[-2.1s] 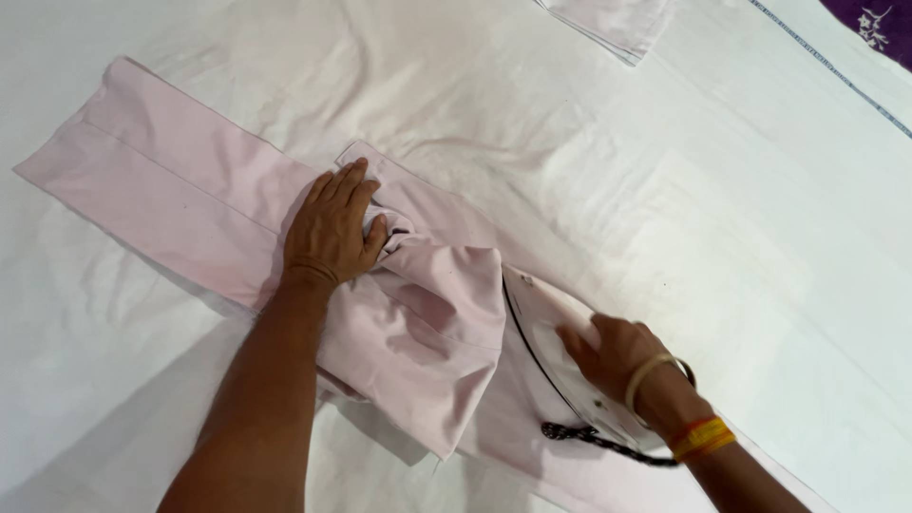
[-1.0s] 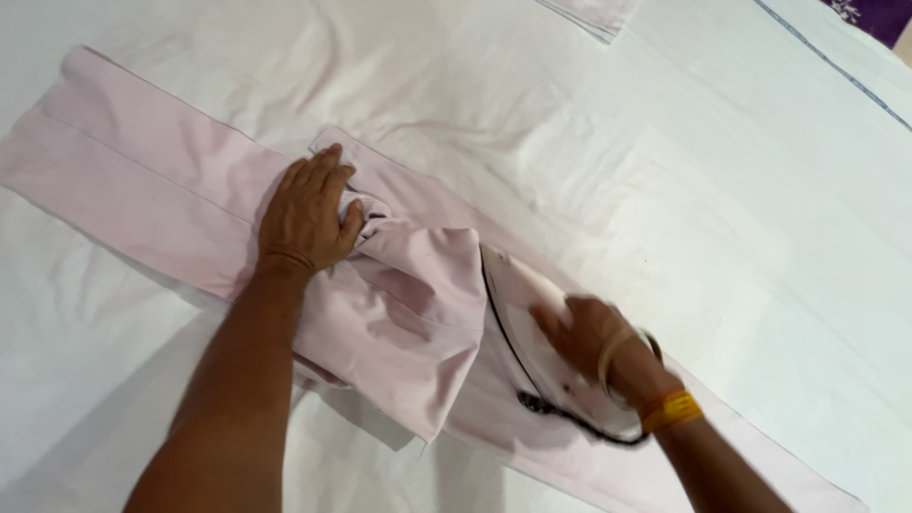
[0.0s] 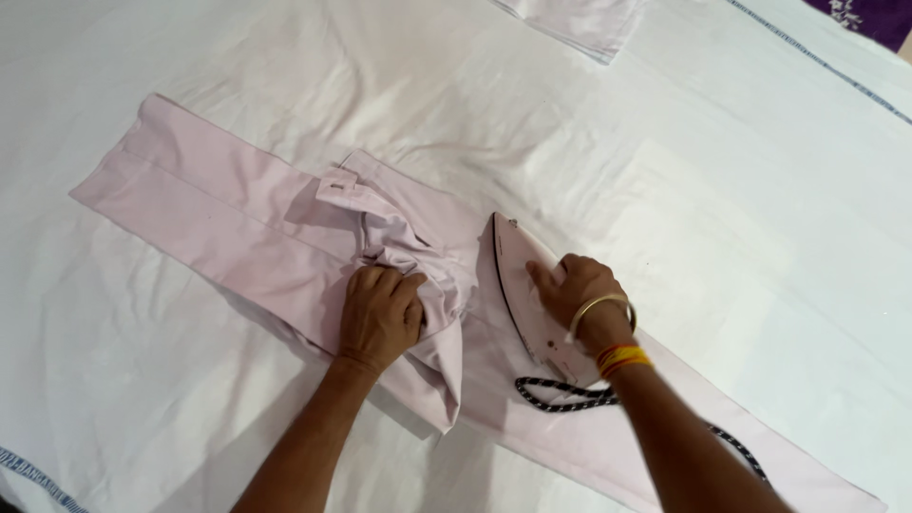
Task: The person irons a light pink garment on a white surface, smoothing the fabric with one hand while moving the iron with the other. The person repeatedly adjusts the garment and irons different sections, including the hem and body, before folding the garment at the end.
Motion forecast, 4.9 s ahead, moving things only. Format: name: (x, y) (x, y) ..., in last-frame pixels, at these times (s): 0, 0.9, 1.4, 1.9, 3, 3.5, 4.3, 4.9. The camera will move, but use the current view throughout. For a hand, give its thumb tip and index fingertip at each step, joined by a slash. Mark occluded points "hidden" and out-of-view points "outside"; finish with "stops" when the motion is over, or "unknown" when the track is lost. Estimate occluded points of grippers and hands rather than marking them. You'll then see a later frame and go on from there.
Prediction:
pink and white corded iron: (544, 299) (514, 321) (499, 313) (487, 301) (499, 290) (511, 310) (480, 268) (497, 304)
light pink trousers: (413, 285) (412, 290) (405, 296) (401, 295) (407, 293) (399, 298) stops
left hand: (411, 297)/(419, 278) (408, 295)/(410, 253) (403, 299)/(401, 260) (398, 298)/(395, 258) stops
right hand: (530, 263)/(559, 289) (493, 296)/(523, 317) (480, 282)/(512, 306) (467, 261)/(496, 295) (481, 245)/(507, 281) (491, 267)/(522, 302) (458, 239)/(491, 267) (478, 285)/(505, 284)

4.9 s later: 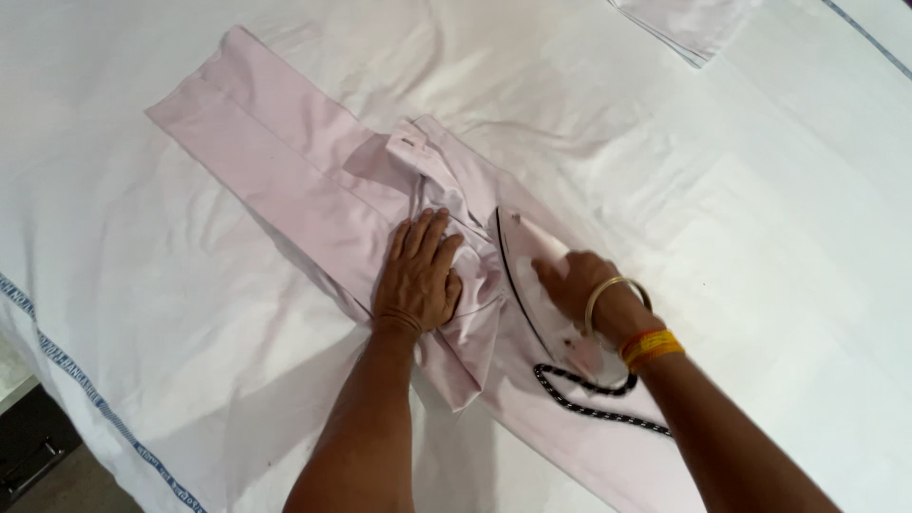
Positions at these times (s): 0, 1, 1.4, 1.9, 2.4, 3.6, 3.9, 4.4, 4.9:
pink and white corded iron: (553, 295) (557, 262) (559, 250) (566, 262) (568, 284) (603, 319) (601, 314) (602, 347) (592, 376)
right hand: (539, 273)/(562, 277) (545, 213)/(566, 258) (551, 213)/(567, 260) (554, 216)/(576, 266) (556, 249)/(570, 276) (588, 286)/(608, 293) (595, 270)/(612, 316) (598, 311)/(629, 331) (587, 330)/(601, 371)

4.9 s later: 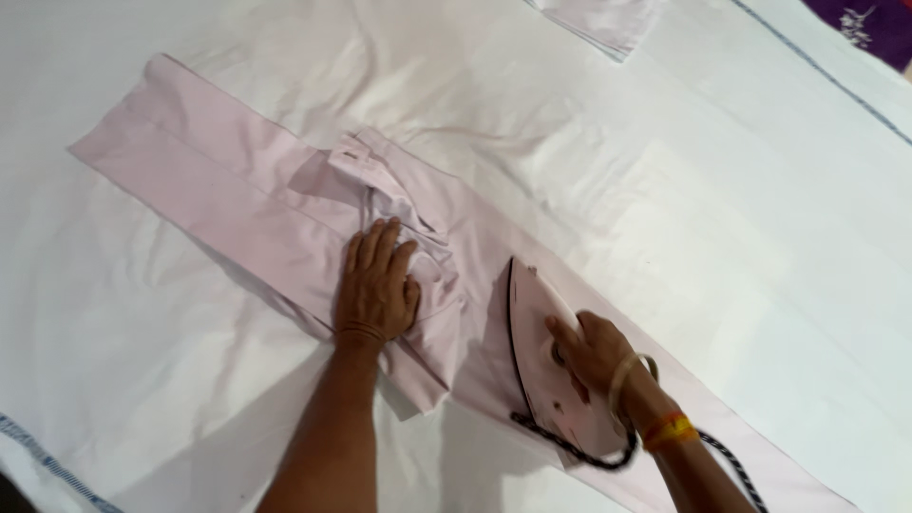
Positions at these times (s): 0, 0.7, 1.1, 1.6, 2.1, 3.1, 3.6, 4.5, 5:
pink and white corded iron: (559, 359) (498, 331) (486, 327) (486, 342) (500, 434) (527, 376) (440, 352) (385, 322) (450, 339)
light pink trousers: (420, 275) (414, 274) (404, 275) (401, 282) (409, 288) (432, 260) (415, 240) (411, 222) (410, 228)
left hand: (410, 277)/(410, 241) (412, 272)/(404, 231) (404, 384)/(408, 364) (359, 269)/(360, 247) (364, 265)/(365, 249) (333, 293)/(265, 249) (304, 258)/(266, 209) (292, 226)/(265, 220) (294, 253)/(260, 229)
right hand: (548, 316)/(567, 352) (488, 285)/(505, 331) (485, 274)/(496, 327) (496, 285)/(502, 334) (494, 387)/(518, 416) (495, 356)/(521, 359) (422, 360)/(408, 331) (362, 308)/(392, 302) (430, 324)/(454, 334)

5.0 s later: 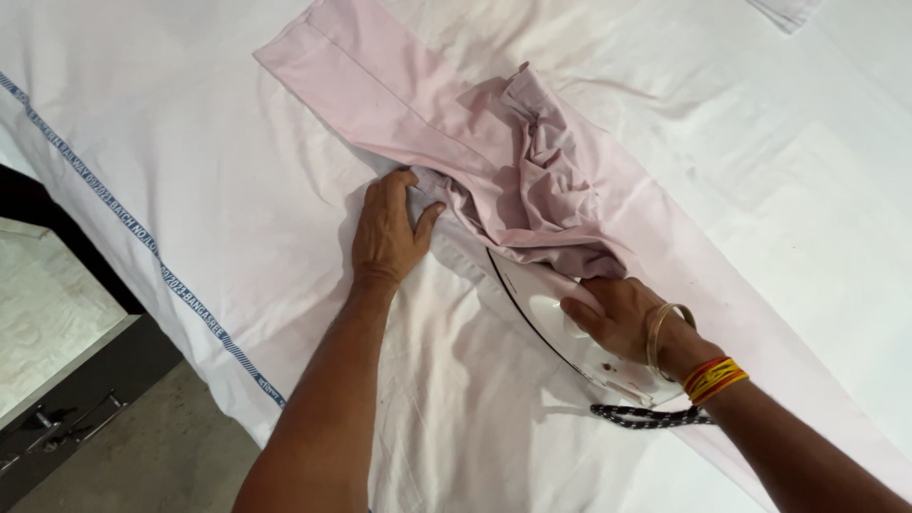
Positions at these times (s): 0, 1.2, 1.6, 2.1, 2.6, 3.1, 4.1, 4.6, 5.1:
pink and white corded iron: (577, 321) (523, 301) (508, 294) (595, 349) (542, 313) (539, 313) (537, 308) (670, 430) (640, 300)
light pink trousers: (556, 202) (549, 195) (545, 196) (548, 201) (551, 200) (556, 205) (555, 198) (567, 236) (558, 243)
left hand: (436, 206)/(412, 178) (428, 189)/(404, 162) (425, 190)/(402, 168) (428, 189)/(404, 168) (431, 189)/(404, 169) (435, 194)/(412, 178) (431, 190)/(408, 172) (560, 377)/(568, 311) (504, 328)/(507, 272)
right hand: (563, 302)/(578, 316) (514, 296)/(516, 280) (487, 273)/(510, 281) (588, 333)/(603, 335) (527, 295)/(538, 286) (525, 295)/(531, 280) (525, 289)/(550, 289) (677, 390)/(669, 410) (659, 252)/(647, 288)

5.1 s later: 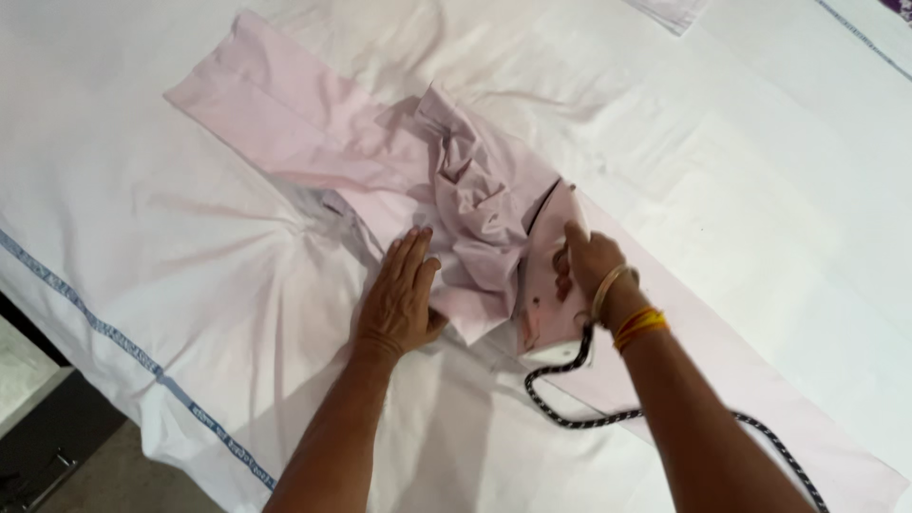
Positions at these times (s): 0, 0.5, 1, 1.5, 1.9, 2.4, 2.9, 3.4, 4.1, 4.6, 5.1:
pink and white corded iron: (557, 271) (551, 272) (524, 332) (537, 319) (604, 276) (594, 327) (594, 346) (588, 367) (636, 343) (636, 395) (653, 413)
left hand: (441, 314)/(436, 261) (429, 318)/(441, 247) (425, 307)/(432, 241) (437, 298)/(442, 233) (439, 294)/(446, 236) (435, 302)/(442, 240) (438, 304)/(446, 237) (438, 299)/(450, 235) (536, 351)/(553, 307) (528, 331)/(534, 276) (534, 328)/(541, 274)
right hand: (568, 226)/(563, 259) (562, 225)/(551, 265) (535, 291)/(539, 325) (553, 281)/(554, 316) (630, 236)/(616, 274) (621, 288)/(614, 322) (620, 317)/(634, 345) (614, 331)/(613, 367) (660, 307)/(653, 341) (667, 367)/(664, 401) (680, 378)/(685, 414)

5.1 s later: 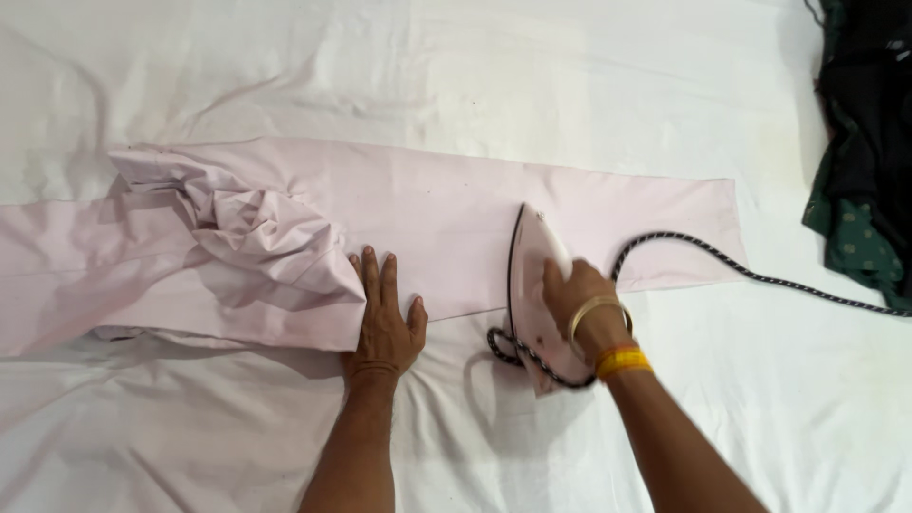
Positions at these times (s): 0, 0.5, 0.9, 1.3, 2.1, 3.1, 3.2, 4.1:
pink and white corded iron: (546, 296) (569, 256) (598, 236) (613, 269) (495, 179) (549, 201) (545, 179) (516, 179)
right hand: (544, 257)/(569, 278) (568, 218)/(586, 245) (601, 203)/(616, 232) (618, 231)/(635, 257) (473, 153)/(506, 160) (537, 164)/(565, 196) (531, 139)/(559, 175) (495, 156)/(527, 169)

